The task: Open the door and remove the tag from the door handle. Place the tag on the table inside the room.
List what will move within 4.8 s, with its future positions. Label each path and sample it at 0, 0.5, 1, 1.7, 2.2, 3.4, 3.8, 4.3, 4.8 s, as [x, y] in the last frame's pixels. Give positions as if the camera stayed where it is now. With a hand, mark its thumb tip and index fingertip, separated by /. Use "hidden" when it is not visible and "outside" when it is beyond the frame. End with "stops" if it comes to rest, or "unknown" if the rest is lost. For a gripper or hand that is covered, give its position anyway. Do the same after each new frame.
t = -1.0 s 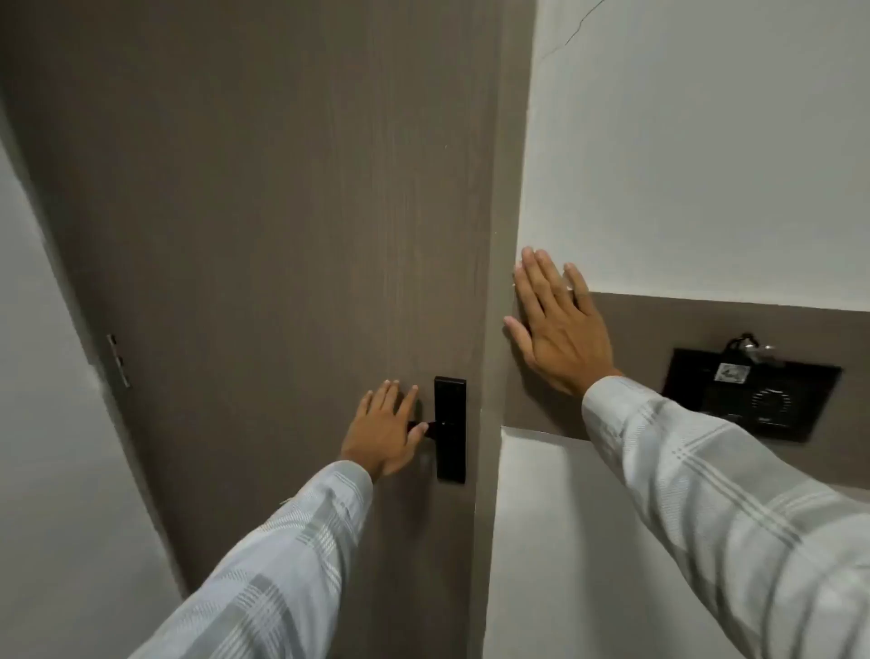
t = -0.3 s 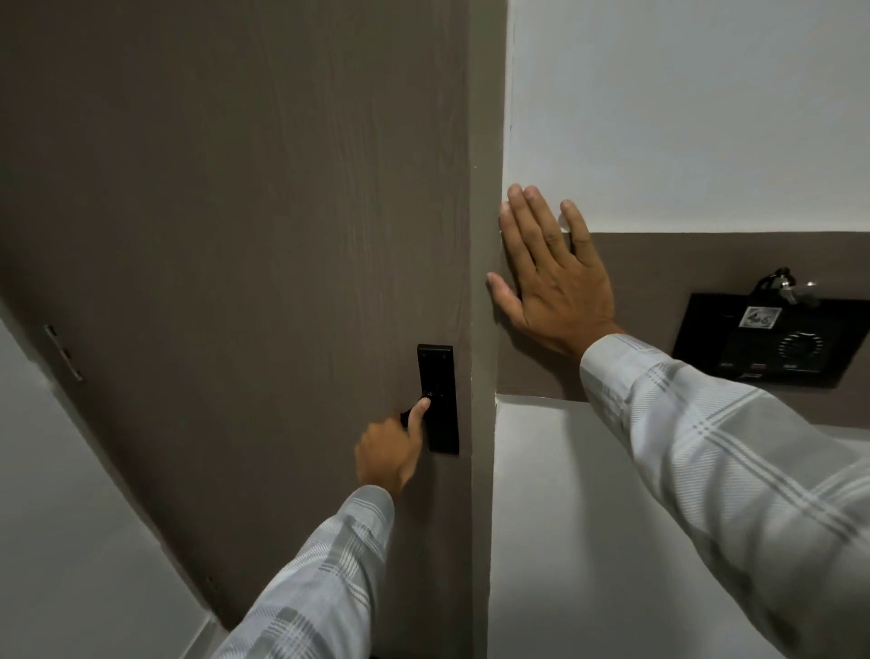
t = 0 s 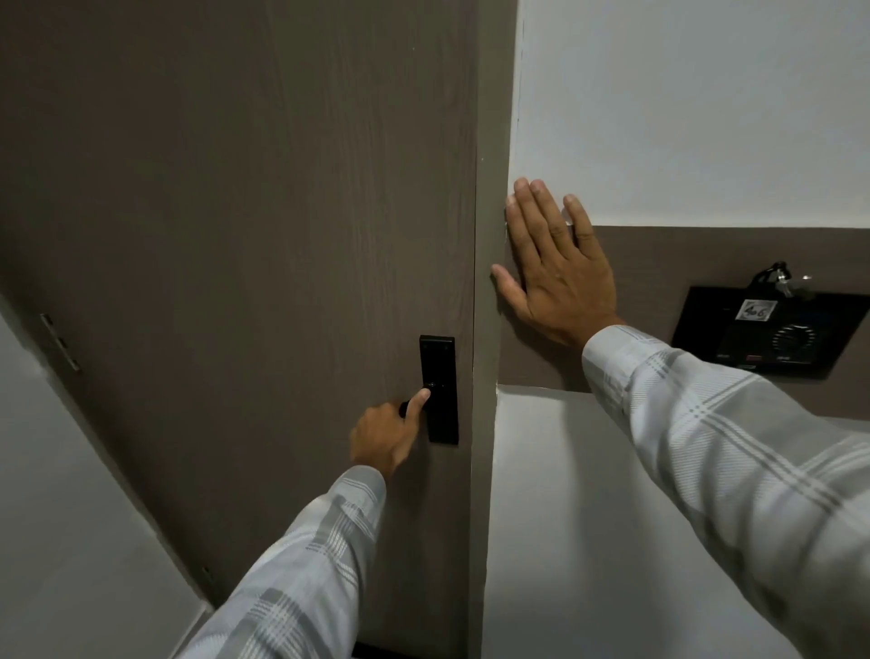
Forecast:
brown wooden door with black handle: [279, 272] [266, 278] [263, 264] [240, 339] [176, 406] hidden hidden hidden hidden
white do-not-disturb door tag: hidden hidden [640, 536] [640, 536] [527, 607] outside outside outside outside
left hand: [423, 391]/[408, 420] [418, 406]/[408, 430] [405, 427]/[362, 452] [377, 524]/[300, 455] [346, 604]/[234, 528] outside outside outside outside
right hand: [498, 256]/[518, 189] [498, 261]/[517, 191] [520, 341]/[513, 279] [399, 557]/[404, 468] [345, 517]/[336, 520] outside outside outside outside

